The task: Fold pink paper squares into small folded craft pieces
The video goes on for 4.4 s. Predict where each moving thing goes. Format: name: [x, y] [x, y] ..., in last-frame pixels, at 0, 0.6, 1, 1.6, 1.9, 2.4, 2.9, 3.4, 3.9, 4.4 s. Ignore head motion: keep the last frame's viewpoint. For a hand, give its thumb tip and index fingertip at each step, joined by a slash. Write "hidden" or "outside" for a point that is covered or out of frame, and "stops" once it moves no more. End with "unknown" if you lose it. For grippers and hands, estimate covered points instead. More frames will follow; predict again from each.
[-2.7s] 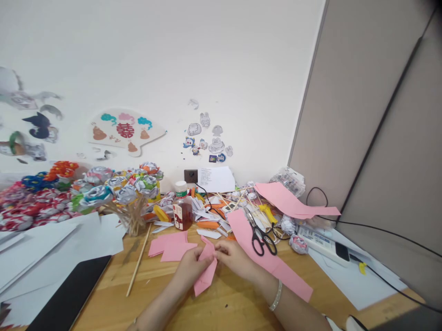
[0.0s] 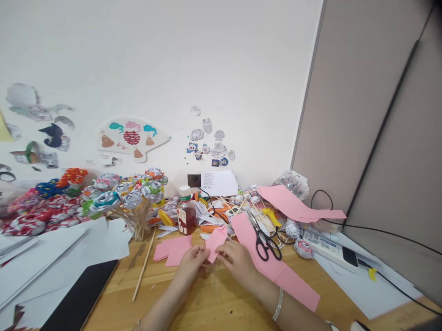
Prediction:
left hand: [212, 248]/[208, 255] [215, 250]/[210, 256] [215, 249]/[210, 257] [216, 252]/[209, 260] [216, 252]/[211, 261] [216, 249]/[212, 258] [219, 253]/[216, 253] [221, 254]/[217, 257] [219, 252]/[216, 258] [222, 255]/[215, 263]

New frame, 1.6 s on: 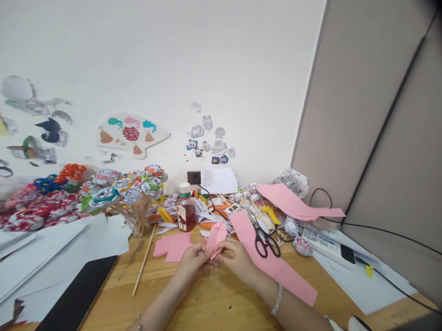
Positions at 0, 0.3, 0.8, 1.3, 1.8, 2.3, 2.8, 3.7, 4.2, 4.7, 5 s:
folded pink paper piece: [216, 239] [216, 239] [217, 238] [216, 237] [216, 237] [215, 238] [216, 239] [209, 243] stops
left hand: [215, 249]/[209, 257] [215, 249]/[210, 258] [216, 246]/[211, 255] [218, 250]/[215, 250] [220, 251]/[217, 254] [218, 249]/[215, 255] [221, 252]/[214, 260] [216, 258]/[217, 256] [221, 256]/[217, 261] [222, 257]/[216, 270] [221, 257]/[215, 273]
right hand: [216, 256]/[213, 255] [217, 256]/[213, 257] [215, 259]/[212, 256] [218, 251]/[217, 249] [218, 250]/[217, 248] [218, 250]/[216, 250] [221, 248]/[218, 245] [222, 252]/[216, 246] [218, 253]/[216, 240] [217, 253]/[216, 248] [217, 253]/[217, 255]

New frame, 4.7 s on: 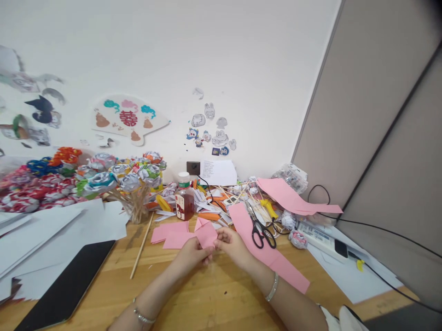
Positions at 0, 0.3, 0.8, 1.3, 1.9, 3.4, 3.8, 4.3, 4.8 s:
folded pink paper piece: [206, 234] [206, 234] [206, 236] [207, 237] [209, 248] [212, 259] [213, 262] stops
left hand: [218, 246]/[212, 258] [217, 246]/[211, 260] [218, 247]/[212, 261] [215, 240]/[213, 246] [208, 237]/[211, 240] [214, 237]/[212, 244] stops
right hand: [213, 242]/[213, 237] [214, 242]/[214, 244] [215, 242]/[216, 249] [216, 241]/[215, 244] [217, 237]/[217, 241] [215, 238]/[216, 241] [212, 244]/[213, 246] stops

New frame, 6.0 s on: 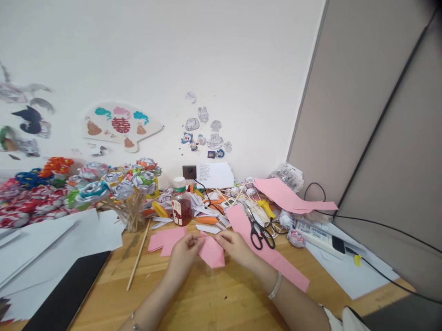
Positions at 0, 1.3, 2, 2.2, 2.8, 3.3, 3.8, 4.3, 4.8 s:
folded pink paper piece: [212, 253] [211, 239] [212, 241] [212, 241] [214, 244] [214, 246] [214, 251] stops
left hand: [207, 238]/[206, 240] [206, 235]/[207, 235] [206, 236]/[208, 232] [206, 236]/[208, 233] [209, 239]/[210, 236] [210, 241]/[211, 243] [211, 245]/[214, 249] [211, 245]/[211, 253] [208, 242]/[208, 249]
right hand: [217, 238]/[214, 244] [220, 234]/[216, 234] [221, 235]/[216, 231] [221, 234]/[217, 232] [219, 237]/[216, 235] [217, 240]/[216, 241] [212, 247]/[212, 248] [211, 248]/[214, 251] [214, 245]/[216, 250]

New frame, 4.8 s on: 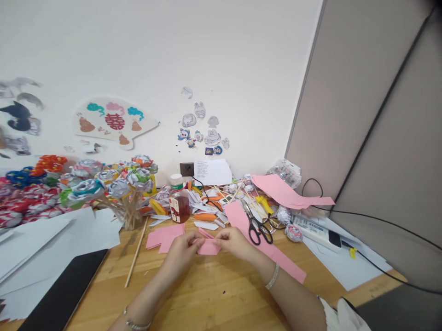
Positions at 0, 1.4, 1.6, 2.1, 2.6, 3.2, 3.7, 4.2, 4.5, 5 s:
folded pink paper piece: [209, 247] [209, 248] [209, 250] [209, 245] [205, 233] [205, 236] [209, 235] [208, 234] [208, 234] [209, 239]
left hand: [205, 238]/[206, 245] [208, 242]/[205, 253] [209, 242]/[205, 253] [208, 237]/[202, 249] [200, 230]/[201, 234] [212, 242]/[209, 247] [204, 234]/[202, 238] [202, 232]/[206, 226] [200, 232]/[205, 226] [207, 236]/[205, 241]
right hand: [212, 241]/[214, 246] [211, 243]/[212, 248] [211, 243]/[214, 250] [214, 237]/[211, 243] [215, 237]/[210, 234] [210, 241]/[210, 239] [216, 234]/[215, 236] [218, 231]/[212, 226] [218, 231]/[212, 228] [216, 236]/[209, 234]

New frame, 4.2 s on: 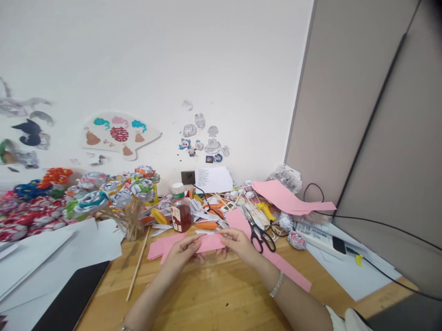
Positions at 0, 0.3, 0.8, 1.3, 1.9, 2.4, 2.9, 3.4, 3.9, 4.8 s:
folded pink paper piece: [211, 243] [210, 244] [211, 248] [211, 252] [213, 252] [213, 251] [214, 250] [211, 253] [213, 248] [213, 245]
left hand: [204, 242]/[208, 235] [203, 241]/[207, 235] [209, 245]/[207, 250] [211, 248]/[210, 254] [213, 248]/[211, 255] [211, 247]/[209, 254] [211, 248]/[209, 255] [210, 248]/[209, 258] [211, 248]/[214, 247] [207, 244]/[205, 251]
right hand: [220, 240]/[214, 235] [220, 240]/[215, 237] [218, 245]/[212, 243] [212, 249]/[211, 251] [214, 248]/[213, 254] [218, 245]/[219, 249] [219, 239]/[221, 250] [216, 245]/[217, 248] [217, 241]/[218, 245] [221, 234]/[222, 240]

